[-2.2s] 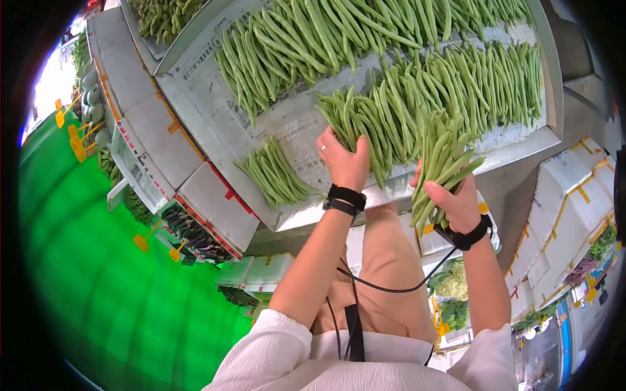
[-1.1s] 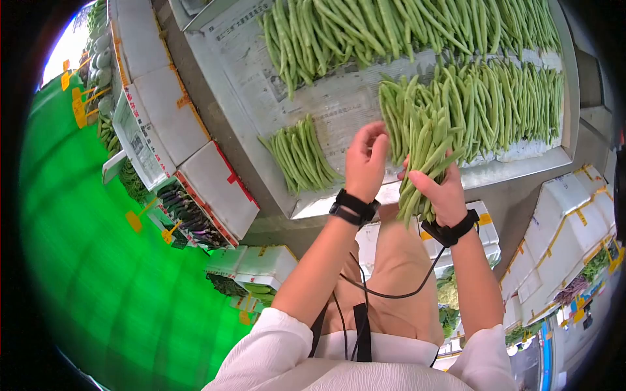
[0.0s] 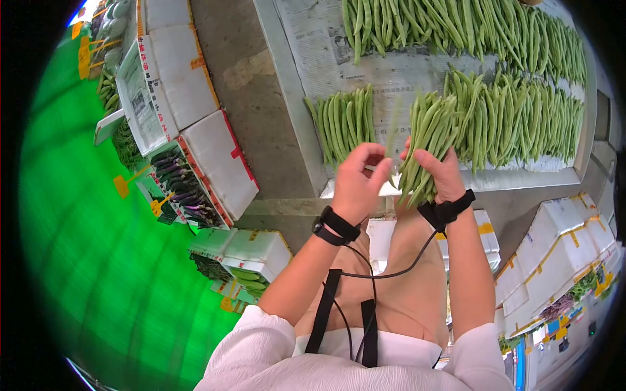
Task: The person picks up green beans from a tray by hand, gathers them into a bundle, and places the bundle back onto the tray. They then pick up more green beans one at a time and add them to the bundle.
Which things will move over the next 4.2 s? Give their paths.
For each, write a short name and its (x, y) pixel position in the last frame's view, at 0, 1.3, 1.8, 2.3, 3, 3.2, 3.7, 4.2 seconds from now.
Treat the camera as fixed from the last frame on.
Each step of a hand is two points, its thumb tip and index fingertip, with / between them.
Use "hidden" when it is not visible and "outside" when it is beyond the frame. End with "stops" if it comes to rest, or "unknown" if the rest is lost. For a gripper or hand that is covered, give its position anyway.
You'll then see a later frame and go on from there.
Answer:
bundle of green beans: (427, 145) (430, 143) (437, 145) (447, 146) (450, 146) (451, 148) (449, 150) (437, 154)
curved green bean: hidden hidden (391, 114) (373, 114) hidden hidden hidden hidden
thin green bean: hidden hidden hidden (423, 129) (408, 125) (408, 125) hidden hidden
left hand: (388, 162)/(383, 152) (414, 149)/(410, 142) (388, 131)/(383, 126) (366, 126)/(362, 119) (384, 127)/(375, 120) (403, 139)/(399, 131) (399, 138)/(401, 133) outside
right hand: (415, 153)/(418, 133) (413, 159)/(427, 134) (421, 156)/(429, 134) (431, 157)/(442, 135) (435, 159)/(445, 137) (436, 158)/(443, 138) (436, 161)/(445, 139) (425, 164)/(432, 141)

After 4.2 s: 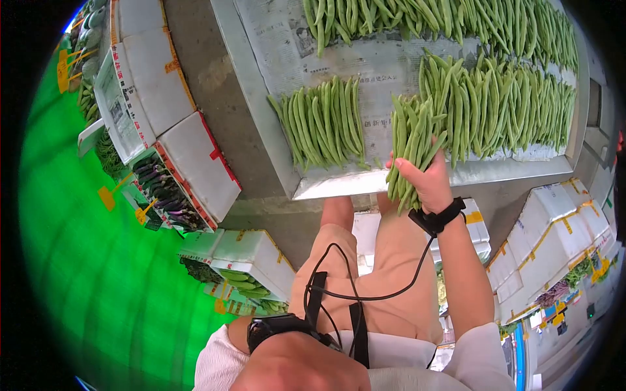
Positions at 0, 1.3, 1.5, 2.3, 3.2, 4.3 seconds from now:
bundle of green beans: (413, 149) (405, 152) (403, 152) (391, 144) (404, 144) (390, 141)
left hand: outside (346, 134)/(342, 135) (353, 125)/(346, 130) (375, 147)/(372, 143) (346, 130)/(335, 131) (362, 140)/(358, 143)
right hand: (399, 161)/(407, 134) (387, 164)/(395, 141) (387, 163)/(395, 139) (377, 161)/(386, 132) (386, 157)/(394, 132) (377, 156)/(385, 132)

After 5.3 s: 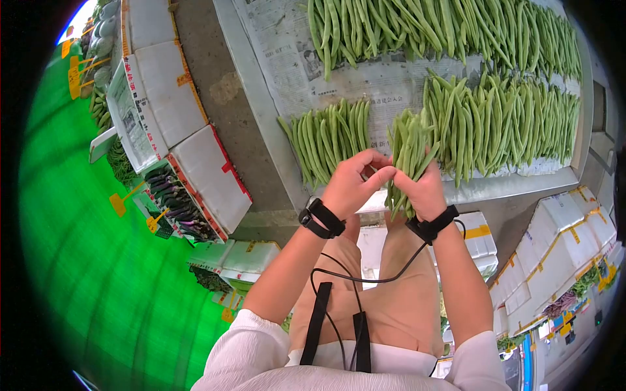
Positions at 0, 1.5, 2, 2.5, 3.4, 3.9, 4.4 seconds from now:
bundle of green beans: (409, 159) (419, 158) (421, 160) (421, 158) (416, 159) (408, 159) (427, 149)
single green bean: hidden hidden hidden hidden hidden (393, 150) (348, 127)
left hand: (389, 170)/(385, 165) (393, 156)/(392, 153) (371, 139)/(365, 141) (382, 142)/(376, 140) (365, 148)/(358, 154) (391, 166)/(390, 163) (353, 141)/(350, 143)
right hand: (394, 172)/(403, 147) (401, 167)/(410, 150) (403, 167)/(413, 150) (402, 168)/(411, 149) (398, 170)/(407, 150) (392, 172)/(401, 147) (407, 162)/(415, 140)

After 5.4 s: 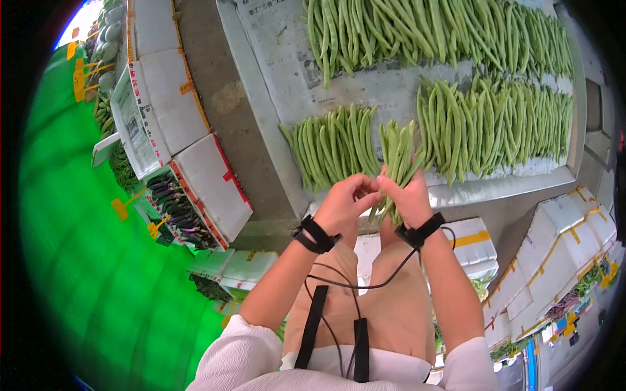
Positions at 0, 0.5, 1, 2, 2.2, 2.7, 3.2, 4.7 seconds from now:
bundle of green beans: (396, 164) (415, 161) (407, 167) (425, 173) (422, 170) (429, 164) (424, 169) (423, 167)
left hand: (379, 196)/(376, 189) (347, 166)/(342, 166) (389, 171)/(388, 167) (381, 137)/(370, 130) (391, 141)/(382, 133) (378, 137)/(373, 137) (382, 139)/(373, 138) (375, 142)/(363, 147)
right hand: (382, 178)/(391, 162) (396, 171)/(402, 160) (389, 178)/(395, 164) (410, 188)/(418, 169) (407, 184)/(414, 169) (410, 177)/(418, 160) (409, 179)/(414, 163) (409, 181)/(411, 167)

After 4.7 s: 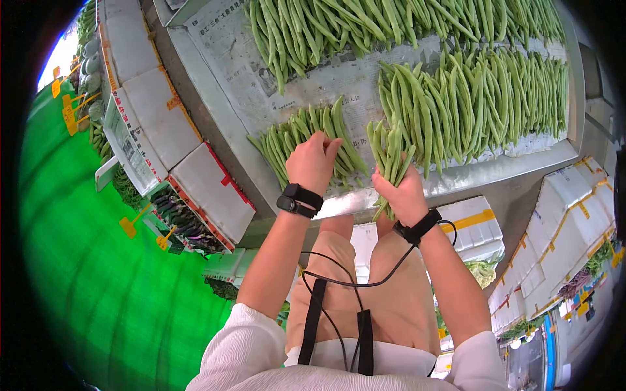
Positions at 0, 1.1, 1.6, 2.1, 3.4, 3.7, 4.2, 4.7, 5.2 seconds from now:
bundle of green beans: (391, 161) (408, 161) (401, 161) (396, 157) (404, 162) (405, 166) (401, 163) (400, 161) (394, 162)
left hand: (338, 141)/(328, 147) (352, 135)/(352, 138) (351, 123)/(340, 130) (376, 156)/(376, 153) (347, 139)/(347, 137) (347, 135)/(336, 129) (359, 140)/(350, 136) (338, 136)/(332, 136) (343, 136)/(335, 140)
right hand: (376, 179)/(378, 163) (392, 173)/(393, 161) (386, 178)/(388, 163) (381, 170)/(385, 155) (385, 170)/(384, 162) (385, 176)/(387, 167) (378, 174)/(382, 165) (377, 171)/(379, 163) (375, 173)/(378, 162)

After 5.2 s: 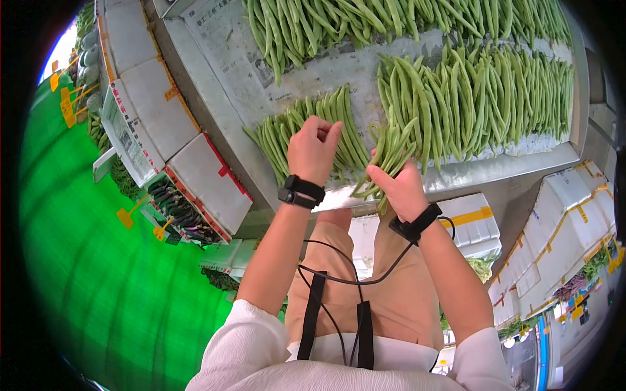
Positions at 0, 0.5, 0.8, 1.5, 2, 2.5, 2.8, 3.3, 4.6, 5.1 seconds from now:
bundle of green beans: (391, 156) (404, 155) (407, 151) (400, 153) (401, 153) (396, 155) (394, 147) (405, 143) (391, 143) (398, 140)
single green bean: hidden hidden hidden (380, 136) (345, 128) hidden hidden hidden hidden hidden
left hand: (339, 129)/(332, 133) (368, 161)/(364, 155) (358, 131)/(344, 118) (364, 131)/(357, 132) (353, 139)/(351, 141) (363, 138)/(359, 140) (371, 182)/(369, 174) (352, 154)/(345, 150) (340, 129)/(337, 132) (373, 152)/(373, 150)
right hand: (371, 168)/(374, 156) (382, 156)/(384, 147) (385, 157)/(387, 147) (380, 161)/(386, 150) (379, 158)/(384, 150) (369, 160)/(381, 157) (369, 149)/(382, 147) (389, 141)/(389, 138) (377, 151)/(377, 142) (379, 152)/(382, 138)

